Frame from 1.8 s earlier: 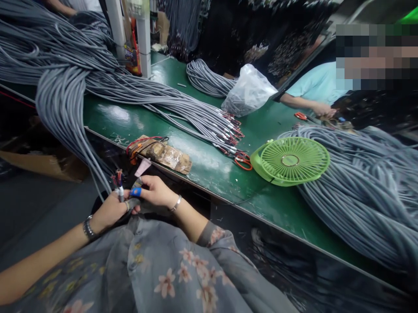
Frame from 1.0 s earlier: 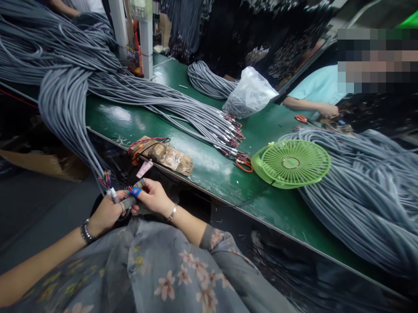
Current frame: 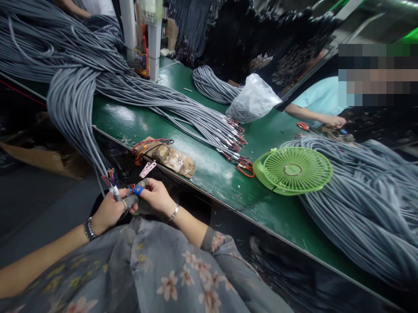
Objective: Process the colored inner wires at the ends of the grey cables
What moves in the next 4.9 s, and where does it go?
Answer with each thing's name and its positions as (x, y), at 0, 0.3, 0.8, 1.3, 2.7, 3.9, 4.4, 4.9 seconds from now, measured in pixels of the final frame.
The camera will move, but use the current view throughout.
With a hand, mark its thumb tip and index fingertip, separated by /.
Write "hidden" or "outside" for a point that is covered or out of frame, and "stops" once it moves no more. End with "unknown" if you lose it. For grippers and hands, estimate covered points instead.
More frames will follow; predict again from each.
grey cables with colored wire ends: (116, 194) (111, 195) (115, 180) (118, 180) (119, 176) (110, 187) (114, 186) (109, 188)
left hand: (141, 200)/(135, 205) (142, 194)/(133, 200) (144, 187)/(138, 191) (146, 187)/(138, 192) (145, 187)/(137, 190) (142, 188)/(134, 191) (145, 186)/(138, 192) (142, 189)/(134, 192)
right hand: (123, 190)/(138, 191) (135, 181)/(143, 188) (147, 153)/(139, 169) (146, 153)/(143, 169) (143, 157)/(144, 170) (145, 155)/(141, 170) (150, 152)/(140, 169) (144, 156)/(144, 170)

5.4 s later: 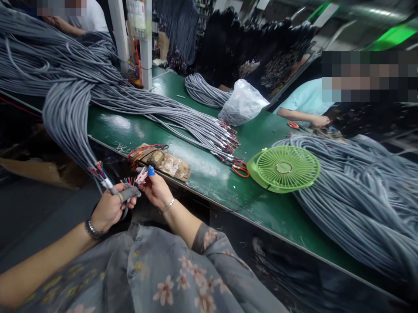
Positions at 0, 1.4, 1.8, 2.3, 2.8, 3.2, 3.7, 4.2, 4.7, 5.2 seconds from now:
grey cables with colored wire ends: (112, 190) (110, 203) (102, 198) (111, 192) (103, 199) (106, 192) (105, 198) (98, 204) (105, 210) (107, 211)
left hand: (141, 190)/(135, 194) (139, 200)/(132, 204) (131, 193)/(125, 197) (140, 188)/(135, 192) (134, 194)/(127, 196) (134, 186)/(128, 189) (134, 192)/(128, 194) (130, 197)/(123, 199) (138, 204)/(128, 210) (137, 207)/(130, 213)
right hand: (144, 158)/(140, 172) (124, 189)/(136, 193) (139, 180)/(146, 188) (145, 159)/(140, 173) (147, 160)/(141, 176) (142, 162)/(140, 175) (148, 164)/(144, 178) (153, 184)/(154, 192) (130, 204)/(136, 200) (134, 203)/(141, 202)

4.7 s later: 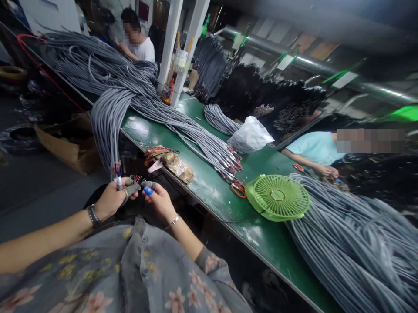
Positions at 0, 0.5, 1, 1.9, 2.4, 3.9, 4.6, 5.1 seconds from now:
grey cables with colored wire ends: (119, 184) (118, 187) (118, 188) (118, 191) (116, 170) (123, 194) (113, 186) (120, 185)
left hand: (146, 186)/(136, 191) (143, 190)/(135, 195) (146, 190)/(136, 195) (145, 202)/(142, 198) (143, 178)/(139, 177) (145, 203)/(147, 201) (120, 182)/(125, 187) (144, 187)/(143, 194)
right hand: (138, 187)/(142, 187) (140, 189)/(145, 191) (137, 187)/(142, 190) (145, 179)/(148, 185) (156, 158)/(147, 169) (137, 196)/(140, 196) (155, 200)/(151, 199) (137, 188)/(140, 198)

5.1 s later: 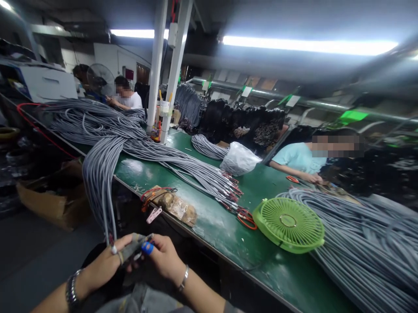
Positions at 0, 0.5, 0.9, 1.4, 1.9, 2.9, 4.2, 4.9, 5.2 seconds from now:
grey cables with colored wire ends: (115, 249) (117, 244) (121, 244) (113, 247) (118, 245) (113, 247) (115, 242) (126, 225) (128, 226)
left hand: (144, 246)/(144, 253) (139, 246)/(131, 253) (145, 258)/(135, 262) (141, 247)/(134, 253) (144, 251)/(135, 261) (142, 248)/(133, 259) (143, 243)/(134, 253) (150, 238)/(141, 242) (152, 237)/(142, 243)
right hand: (136, 249)/(141, 259) (145, 238)/(149, 240) (126, 242)/(141, 243) (136, 239)/(144, 246) (148, 225)/(149, 237) (134, 245)/(143, 252) (132, 244)/(143, 250) (155, 201)/(148, 215) (159, 200)/(149, 216)

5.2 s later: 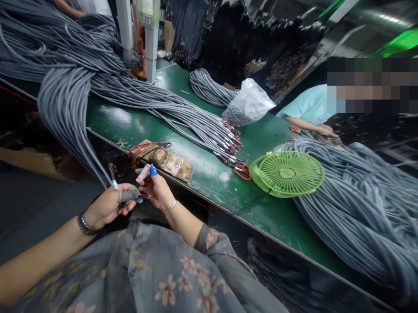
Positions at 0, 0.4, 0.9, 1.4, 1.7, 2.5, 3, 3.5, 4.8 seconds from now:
grey cables with colored wire ends: (116, 186) (106, 193) (113, 189) (104, 195) (107, 192) (110, 200) (117, 202) (117, 204) (115, 206)
left hand: (143, 195)/(135, 200) (141, 197)/(130, 203) (142, 194)/(135, 198) (136, 195)/(130, 200) (139, 191)/(133, 195) (142, 198)/(133, 206) (141, 207)/(135, 211) (144, 211)/(137, 215) (141, 208)/(134, 212)
right hand: (149, 157)/(139, 173) (143, 163)/(142, 175) (146, 157)/(139, 170) (143, 161)/(139, 173) (150, 160)/(137, 172) (142, 179)/(137, 191) (130, 192)/(138, 197) (124, 201)/(137, 201) (121, 200)/(137, 199)

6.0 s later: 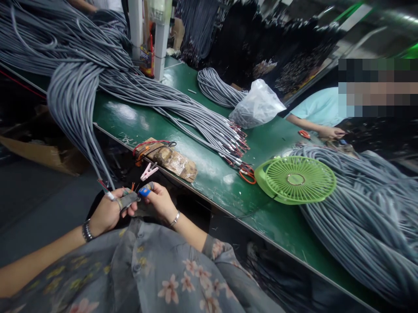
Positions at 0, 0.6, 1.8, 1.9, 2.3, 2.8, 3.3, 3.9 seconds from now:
grey cables with colored wire ends: (111, 197) (116, 199) (118, 183) (115, 186) (113, 181) (113, 185) (109, 184) (105, 190)
left hand: (143, 195)/(133, 201) (138, 208)/(132, 212) (146, 194)/(138, 196) (144, 197)/(136, 198) (145, 190)/(137, 191) (144, 193)/(136, 196) (142, 188)/(135, 189) (139, 191)/(131, 190)
right hand: (133, 187)/(143, 193) (121, 193)/(137, 193) (156, 154)/(145, 172) (155, 155)/(144, 173) (148, 156)/(141, 169) (152, 155)/(142, 171) (147, 159)/(141, 169) (147, 159)/(144, 171)

